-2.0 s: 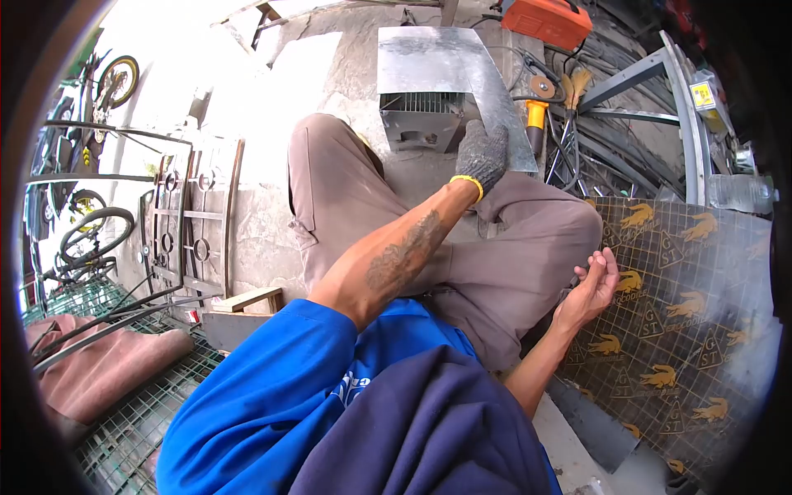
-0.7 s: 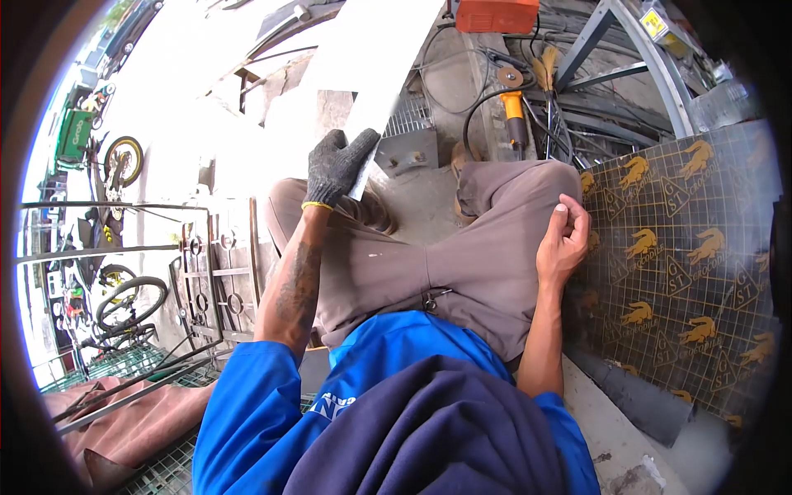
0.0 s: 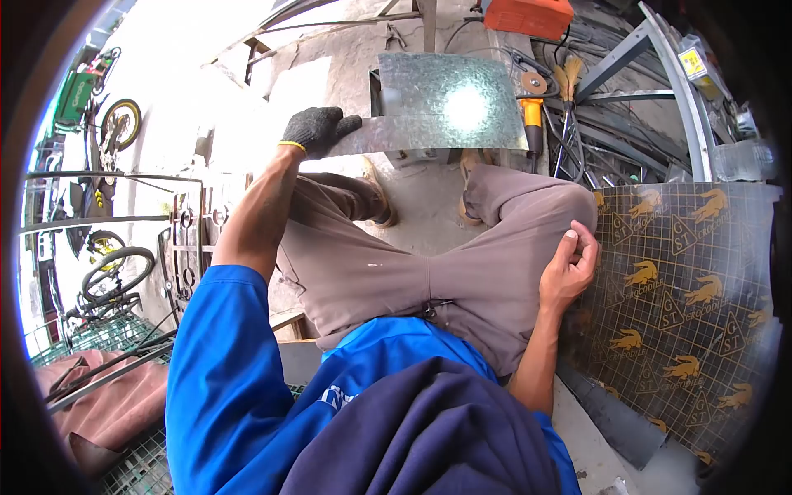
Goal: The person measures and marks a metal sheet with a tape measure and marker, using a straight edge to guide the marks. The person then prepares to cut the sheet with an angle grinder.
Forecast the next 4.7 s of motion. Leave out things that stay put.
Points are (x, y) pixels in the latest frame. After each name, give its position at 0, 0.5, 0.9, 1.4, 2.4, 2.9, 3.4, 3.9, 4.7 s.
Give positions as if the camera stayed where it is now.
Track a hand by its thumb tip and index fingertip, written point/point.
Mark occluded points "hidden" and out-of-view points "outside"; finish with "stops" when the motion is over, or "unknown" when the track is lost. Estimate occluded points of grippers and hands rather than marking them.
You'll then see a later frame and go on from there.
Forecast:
L-shaped galvanized metal sheet: (443, 109) (443, 105) (442, 105) (445, 105) (431, 113) (403, 76) (408, 88) (411, 85) (442, 91)
left hand: (359, 123)/(335, 127) (358, 102)/(334, 99) (354, 135)/(343, 106) (334, 101)/(347, 78) (334, 69)/(330, 68) (304, 116)/(313, 117) (422, 160)/(443, 166) (507, 175)/(499, 174) (500, 180)/(505, 168)
right hand: (571, 233)/(572, 223) (578, 231)/(580, 224) (576, 222)/(577, 215) (579, 229)/(581, 220) (580, 222)/(581, 215) (565, 226)/(567, 217) (551, 222)/(551, 211) (581, 242)/(583, 233) (587, 245)/(588, 237)

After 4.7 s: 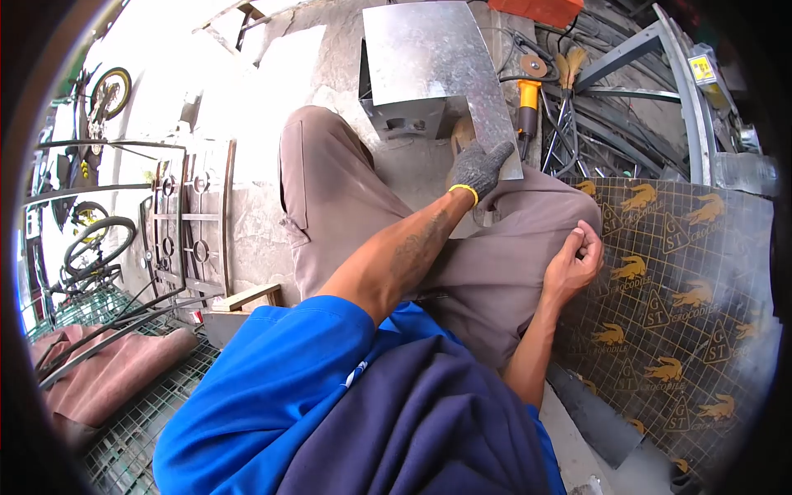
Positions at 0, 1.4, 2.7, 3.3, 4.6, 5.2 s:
left hand: (489, 157)/(495, 145) (480, 156)/(486, 161) (416, 124)/(418, 72) (424, 97)/(422, 74) (432, 69)/(429, 61) (435, 64)/(428, 54)
right hand: (577, 231)/(579, 223) (572, 222)/(575, 212) (490, 179)/(498, 181) (504, 170)/(517, 160) (527, 129)/(547, 123) (542, 121)/(550, 109)

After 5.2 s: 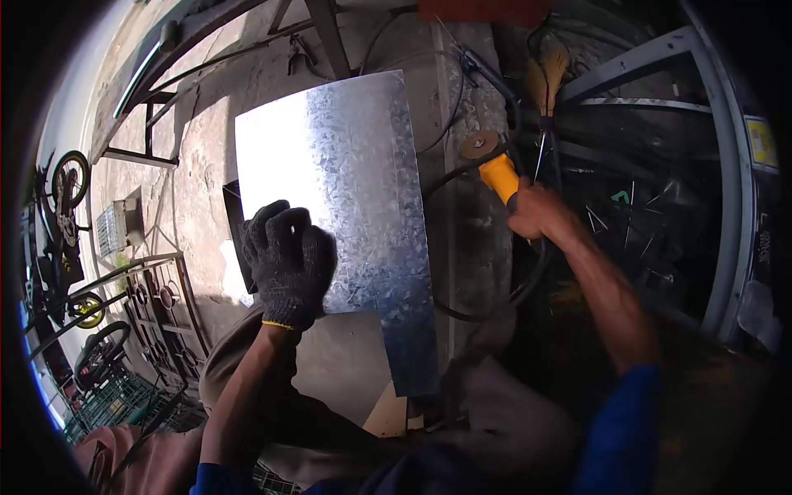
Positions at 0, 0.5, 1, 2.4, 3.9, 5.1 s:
yellow and grey angle grinder: (501, 178) (497, 264) (491, 290) outside hidden outside
left hand: (315, 234)/(301, 217) (305, 241)/(290, 223) (305, 241)/(290, 223) (308, 238)/(295, 218) (333, 309)/(301, 274) (326, 294)/(302, 269)
right hand: (509, 220)/(522, 186) (508, 287)/(517, 271) (507, 310)/(524, 297) (635, 446)/(650, 373) unknown

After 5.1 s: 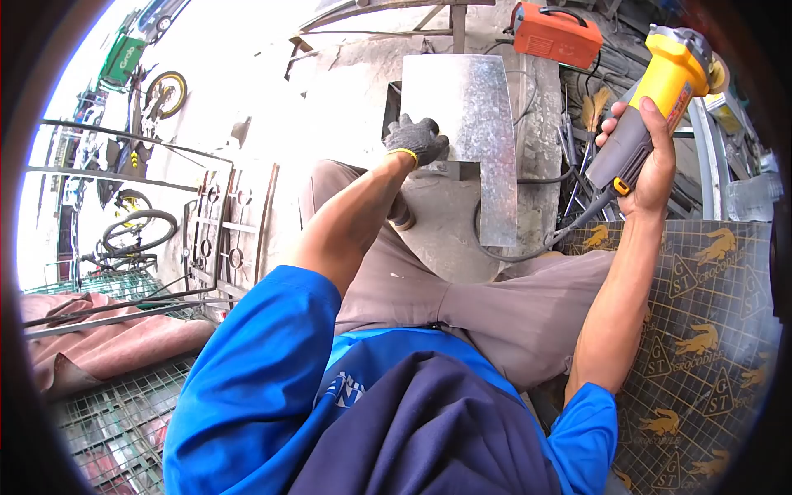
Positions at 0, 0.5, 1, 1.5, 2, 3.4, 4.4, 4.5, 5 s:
L-shaped galvanized metal sheet: (463, 116) (463, 116) (424, 117) (423, 115) (423, 115) (432, 113) (465, 115) stops
yellow and grey angle grinder: (653, 106) (638, 97) (610, 88) (613, 102) (628, 107) (625, 117) (624, 121) (620, 119) (617, 121)
left hand: (444, 142)/(429, 132) (414, 117)/(410, 119) (390, 129)/(382, 129) (564, 202)/(552, 170) (566, 172)/(556, 173) (382, 118)/(374, 128) (415, 110)/(397, 121) (416, 111)/(397, 121) (412, 116)/(394, 126)
right hand: (647, 103)/(625, 102) (622, 100)/(608, 103) (589, 92)/(587, 94) (602, 82)/(592, 91) (614, 88)/(604, 95) (614, 94)/(604, 100) (611, 107)/(604, 113) (607, 105)/(599, 112) (604, 106)/(596, 114)

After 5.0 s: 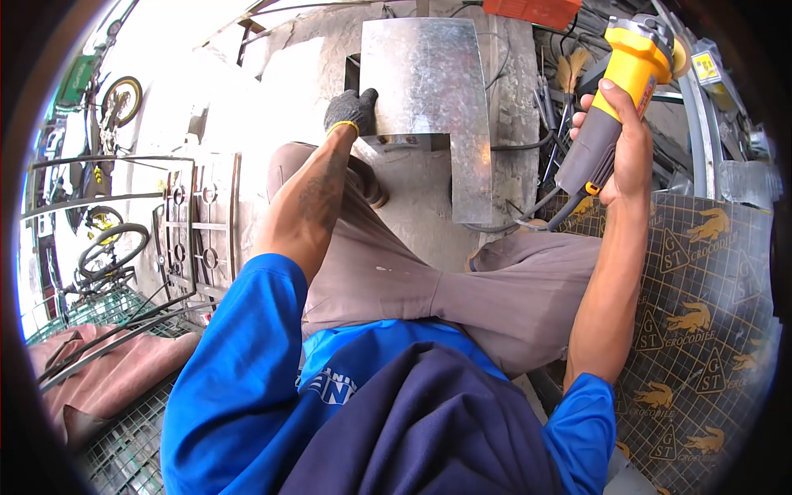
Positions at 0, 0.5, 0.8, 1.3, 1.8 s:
yellow and grey angle grinder: (618, 99) (610, 96) (608, 95) (608, 94) (601, 89)
left hand: (375, 90)/(357, 102) (377, 92)/(352, 101) (375, 95)/(351, 104) (375, 96)/(354, 83) (398, 98)/(388, 89)
right hand: (605, 82)/(592, 88) (597, 80)/(584, 84) (596, 78)/(584, 86) (595, 79)/(583, 87) (581, 79)/(578, 87)

